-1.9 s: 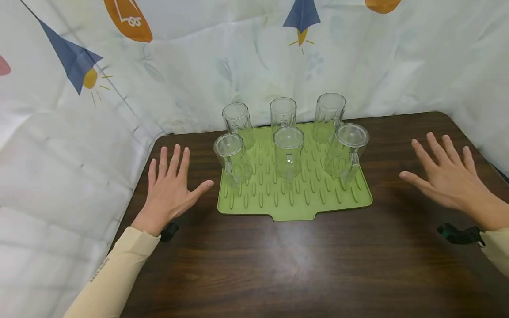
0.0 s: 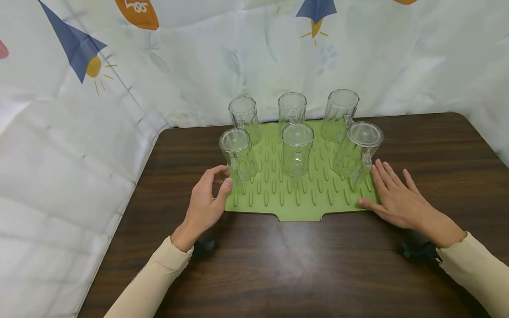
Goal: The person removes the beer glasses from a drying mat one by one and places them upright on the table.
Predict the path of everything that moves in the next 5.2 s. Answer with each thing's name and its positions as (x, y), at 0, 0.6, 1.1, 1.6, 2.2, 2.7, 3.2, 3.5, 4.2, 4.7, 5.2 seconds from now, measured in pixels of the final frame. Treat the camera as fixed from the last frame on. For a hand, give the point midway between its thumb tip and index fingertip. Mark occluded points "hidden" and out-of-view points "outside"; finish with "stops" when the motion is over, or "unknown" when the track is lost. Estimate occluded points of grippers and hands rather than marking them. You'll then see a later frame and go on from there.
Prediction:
clear glass beer mug: (239, 155) (239, 155) (240, 154) (239, 155) (239, 155) (239, 156) (239, 156) (240, 157) (233, 153) (238, 144) (240, 140)
left hand: (221, 175) (226, 171) (229, 171) (229, 172) (230, 174) (231, 176) (227, 175) (226, 176) (219, 173) stops

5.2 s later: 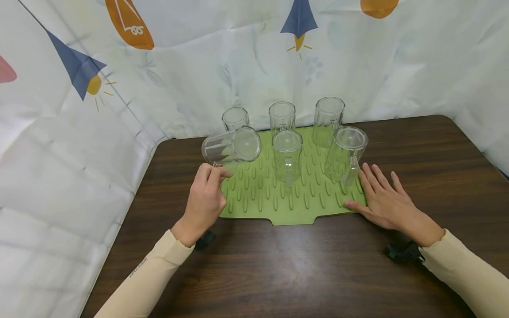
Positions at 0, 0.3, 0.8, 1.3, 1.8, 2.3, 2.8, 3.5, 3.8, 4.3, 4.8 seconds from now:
clear glass beer mug: (231, 147) (231, 145) (229, 145) (228, 143) (232, 140) (243, 139) (251, 139) (261, 143) (264, 147) (267, 149) (269, 151)
left hand: (210, 177) (210, 176) (208, 174) (209, 174) (213, 171) (222, 171) (230, 173) (243, 176) (250, 179) (259, 178) (258, 181)

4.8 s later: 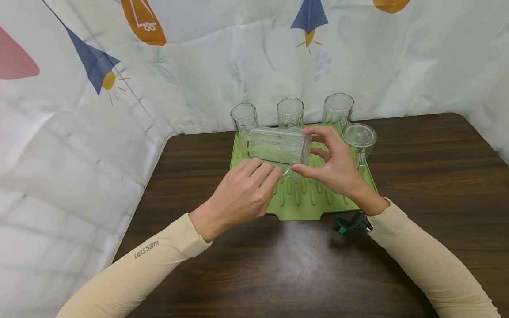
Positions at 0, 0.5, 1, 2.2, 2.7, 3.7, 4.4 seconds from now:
clear glass beer mug: (277, 147) (279, 141) (279, 134) (275, 130) (276, 129) (279, 126) (278, 122)
left hand: (266, 176) (249, 161) (234, 153) (241, 149) (241, 149) (243, 144) (243, 151)
right hand: (292, 151) (297, 145) (298, 139) stops

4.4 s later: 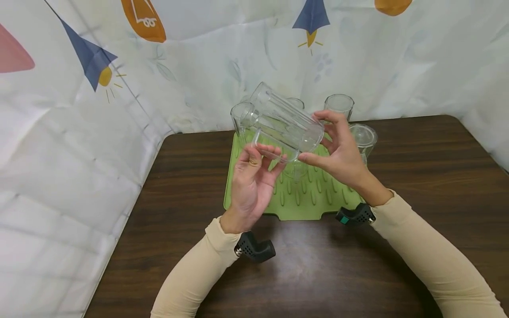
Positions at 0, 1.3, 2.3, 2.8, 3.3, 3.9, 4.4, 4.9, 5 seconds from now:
clear glass beer mug: (283, 121) (234, 117) (202, 122) (198, 126) (199, 130) (204, 129) (211, 127) (216, 126) (216, 125)
left hand: (249, 150) (216, 145) (191, 143) (186, 142) (186, 143) (194, 141) (198, 138) (202, 137) (203, 137)
right hand: (302, 135) (346, 126) (380, 142) (370, 162) unknown

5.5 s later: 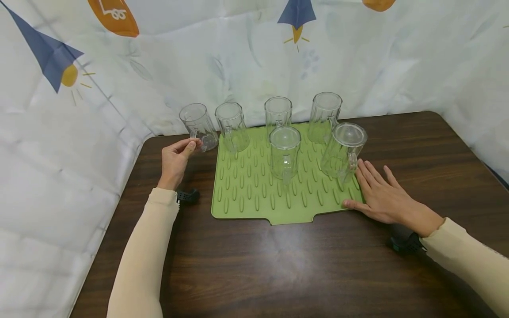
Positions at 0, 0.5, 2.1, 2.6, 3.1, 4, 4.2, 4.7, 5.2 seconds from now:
left hand: (187, 140) (173, 137) (201, 143) (224, 151) (247, 158) (270, 169) (274, 171) (279, 173) (283, 173)

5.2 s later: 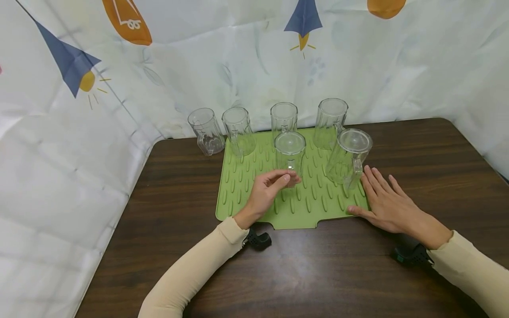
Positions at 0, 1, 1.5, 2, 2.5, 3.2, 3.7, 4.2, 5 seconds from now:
clear glass beer mug: (289, 158) (287, 157) (287, 160) (279, 151) (272, 142) (261, 139) (251, 139) (250, 141) (256, 146)
left hand: (287, 177) (280, 175) (281, 179) (274, 175) (264, 168) (250, 166) (236, 167) (233, 170) (239, 178)

